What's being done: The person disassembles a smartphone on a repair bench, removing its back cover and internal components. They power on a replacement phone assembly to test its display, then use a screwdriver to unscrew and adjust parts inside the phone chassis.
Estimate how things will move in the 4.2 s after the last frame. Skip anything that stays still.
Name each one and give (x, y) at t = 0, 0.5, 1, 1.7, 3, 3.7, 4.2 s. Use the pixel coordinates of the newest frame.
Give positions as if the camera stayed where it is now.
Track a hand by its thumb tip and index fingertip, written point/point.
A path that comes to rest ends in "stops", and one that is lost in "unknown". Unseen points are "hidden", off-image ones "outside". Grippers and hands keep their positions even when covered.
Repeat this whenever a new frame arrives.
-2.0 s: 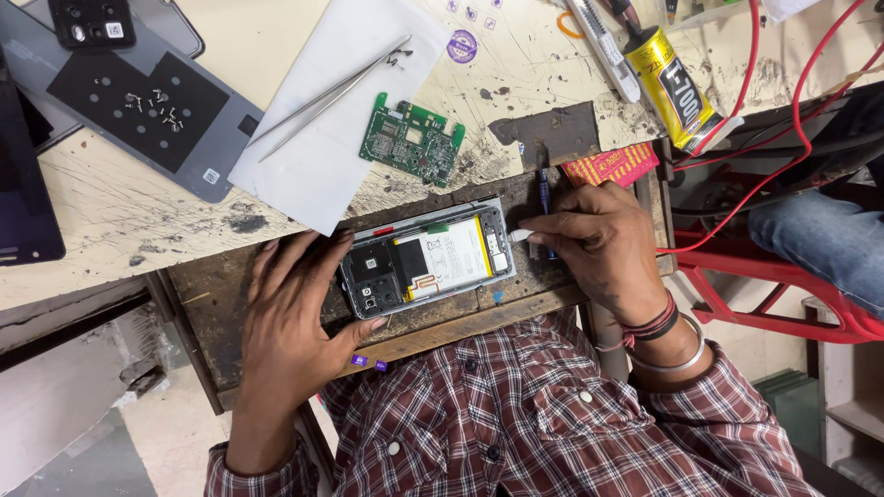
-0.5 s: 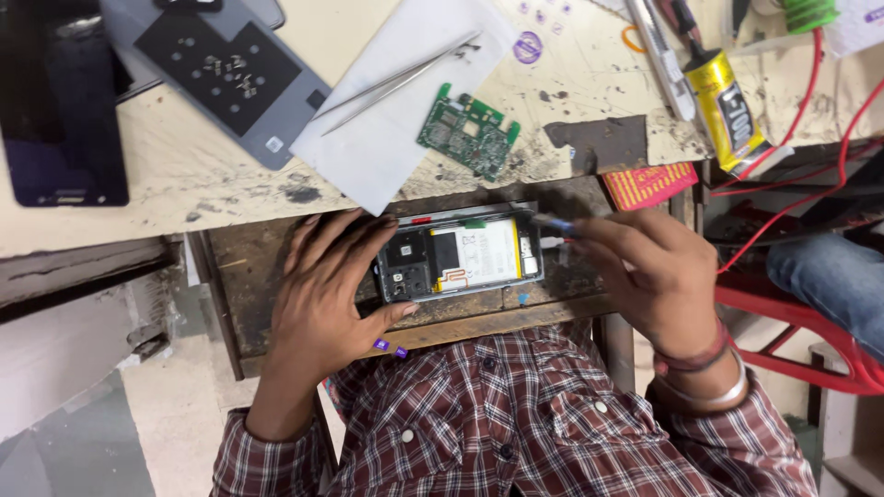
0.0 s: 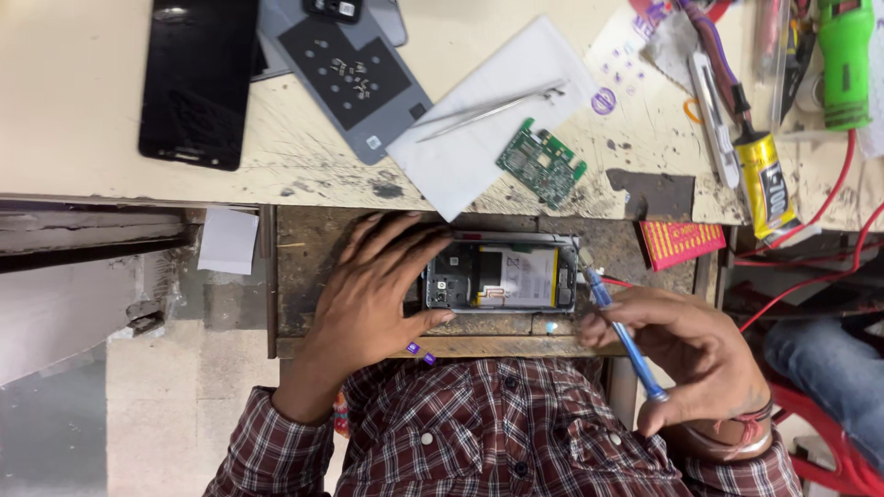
blue precision screwdriver: (619, 329) (566, 153) (491, 102) (589, 221) (552, 259) (555, 254) (559, 255)
left hand: (455, 321)/(441, 236) (470, 313)/(461, 230) (483, 312)/(470, 232) (472, 260)/(465, 222) (474, 254)/(474, 239) (477, 253)/(481, 239) (480, 256)/(485, 239)
right hand: (638, 397)/(616, 319) (552, 159)/(559, 141) (475, 110)/(481, 91) (575, 225)/(588, 216) (550, 266)/(559, 262) (551, 260)/(567, 253) (554, 261)/(571, 253)

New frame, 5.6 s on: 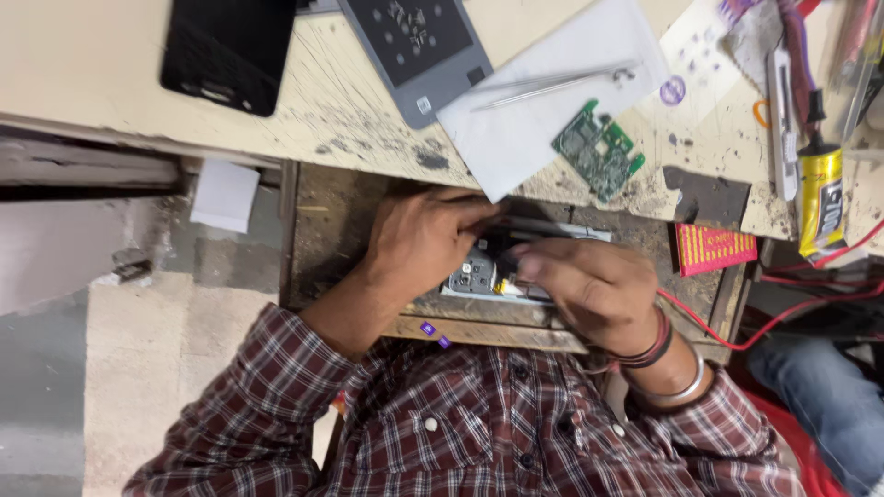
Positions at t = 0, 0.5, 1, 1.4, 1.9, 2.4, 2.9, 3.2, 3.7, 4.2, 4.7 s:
blue precision screwdriver: (514, 254) (509, 232) (494, 207) (506, 209) (497, 214) (480, 210) (528, 215) (536, 213) (549, 220) (543, 221) (542, 225)
left hand: (478, 228)/(496, 212) (487, 209)/(501, 195) (478, 180)/(493, 170) (480, 186)/(491, 175) (477, 197)/(485, 189) (469, 194)/(477, 180) (479, 208)/(481, 196) (490, 217)/(484, 205) stops
right hand: (531, 276)/(530, 260) (526, 247)/(522, 223) (509, 222)/(508, 195) (506, 226)/(513, 194) (503, 238)/(502, 212) (486, 234)/(485, 207) (512, 224)/(526, 197) (525, 216)/(550, 208) (533, 223)/(581, 203) (534, 226)/(582, 211) (528, 227)/(573, 210)

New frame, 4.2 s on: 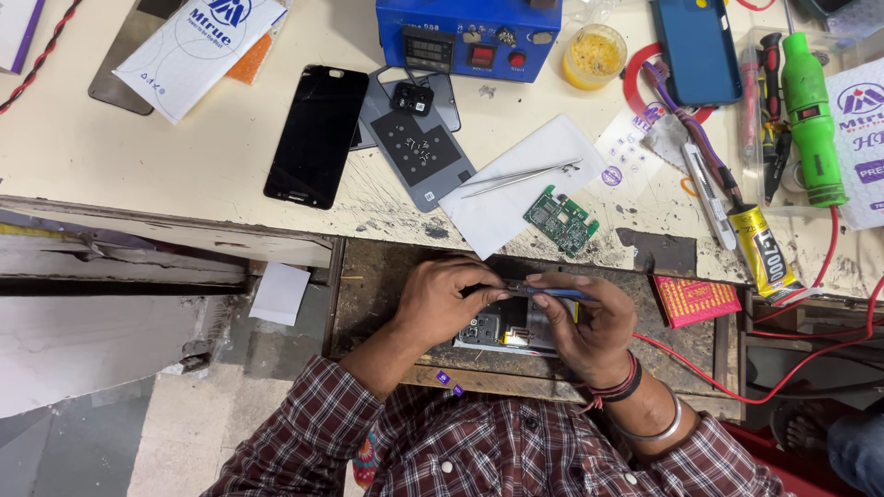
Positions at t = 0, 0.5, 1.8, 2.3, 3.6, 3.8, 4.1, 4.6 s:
blue precision screwdriver: (547, 291) (546, 294) (539, 303) (538, 302) (536, 294) (534, 292) (527, 293) (526, 294)
right hand: (541, 297)/(578, 279) (536, 298)/(569, 279) (551, 304)/(557, 283) (549, 305)/(550, 290) (533, 302)/(540, 272) (528, 303)/(534, 271) stops

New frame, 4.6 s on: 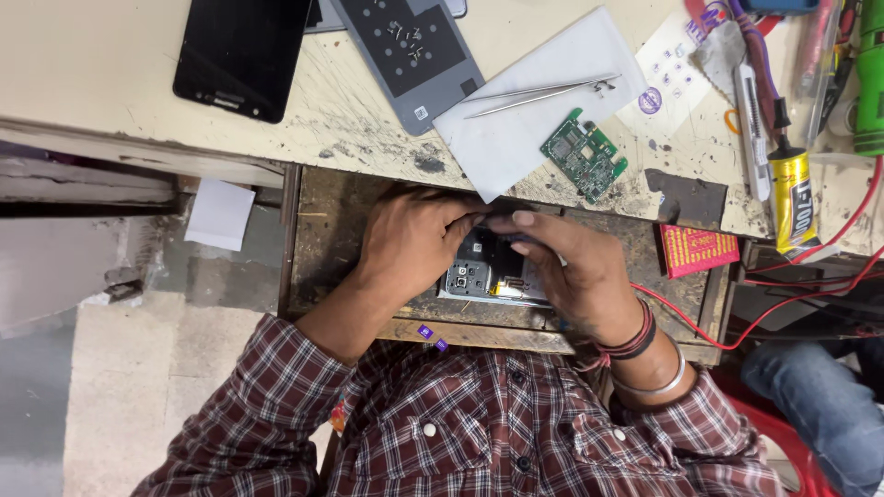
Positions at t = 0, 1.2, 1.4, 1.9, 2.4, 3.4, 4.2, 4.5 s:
blue precision screwdriver: (514, 233) (540, 63) (517, 51) (605, 190) (572, 233) stops
left hand: (476, 220)/(482, 205) (489, 212)/(491, 205) (492, 214)/(491, 207) (503, 229)/(495, 207) (501, 256)/(502, 228) (493, 244)/(492, 231) stops
right hand: (513, 245)/(524, 209) (528, 68)/(583, 55) (508, 53)/(556, 45) (597, 196)/(656, 188) (574, 236)/(619, 219) (572, 237)/(617, 221) (565, 244)/(613, 229) (564, 243)/(611, 229)

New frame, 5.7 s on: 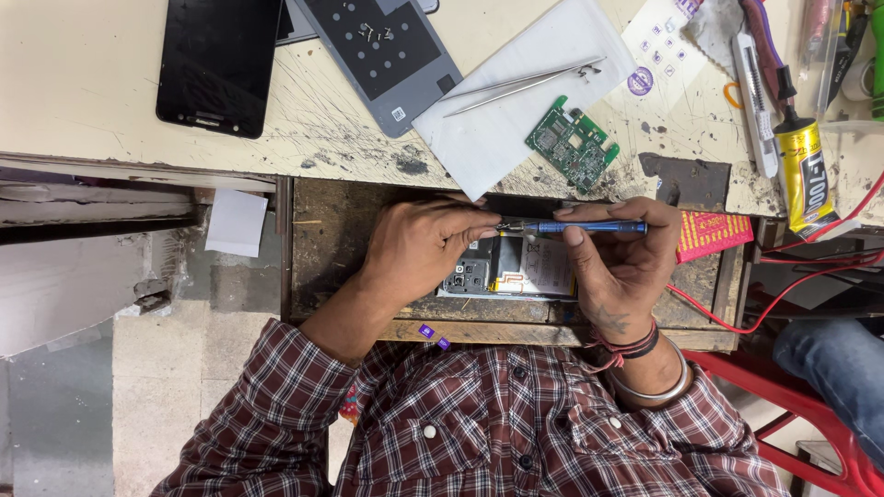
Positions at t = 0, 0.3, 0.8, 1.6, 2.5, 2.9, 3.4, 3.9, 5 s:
blue precision screwdriver: (573, 226) (584, 234) (553, 273) (527, 302) (519, 306) (518, 298) (520, 302) (587, 245) (576, 250)
left hand: (490, 231)/(494, 223) (488, 227)/(492, 216) (491, 229)/(499, 221) (501, 230)/(509, 218) (499, 224)/(507, 217) (486, 222)/(507, 212) (499, 230)/(505, 224) (500, 243)/(496, 232) (506, 246)/(498, 231)
right hand: (572, 230)/(621, 212) (576, 238)/(636, 211) (551, 275)/(588, 235) (537, 313)/(539, 301) (531, 314)/(523, 303) (534, 314)/(527, 304) (526, 310)/(513, 301) (573, 248)/(637, 232) (562, 253)/(618, 243)

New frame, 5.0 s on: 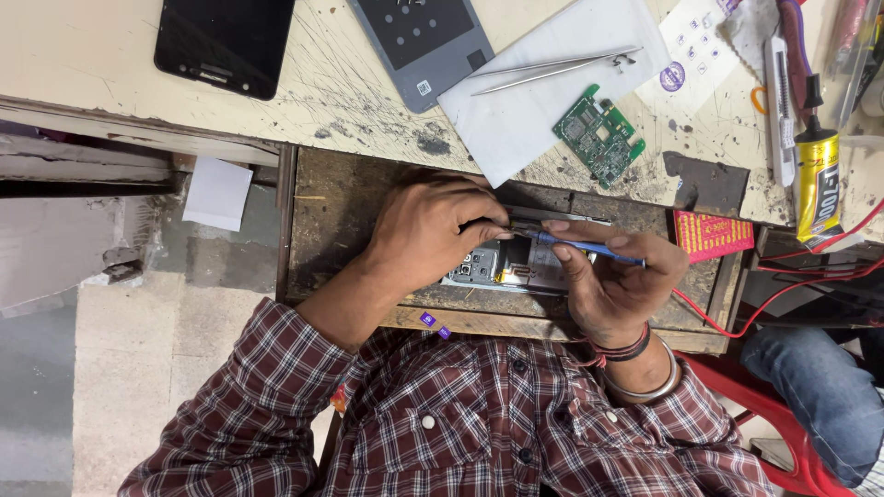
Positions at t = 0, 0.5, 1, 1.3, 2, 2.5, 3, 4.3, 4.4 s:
blue precision screwdriver: (577, 246) (571, 245) (594, 231) (561, 217) (522, 224) (489, 225) (481, 224) stops
left hand: (506, 237)/(498, 221) (507, 238)/(500, 221) (487, 202)/(494, 187) (483, 202)/(487, 183) (479, 196)/(486, 186) (470, 193)/(481, 182) (470, 197)/(477, 180) (465, 195)/(475, 176) (464, 194)/(473, 177)
right hand: (562, 247)/(621, 241) (559, 250)/(619, 244) (581, 231)/(643, 219) (552, 219)/(601, 185) (507, 229)/(536, 195) (499, 238)/(496, 220) (485, 243)/(483, 216) (474, 237)/(479, 201) (472, 238)/(477, 202)

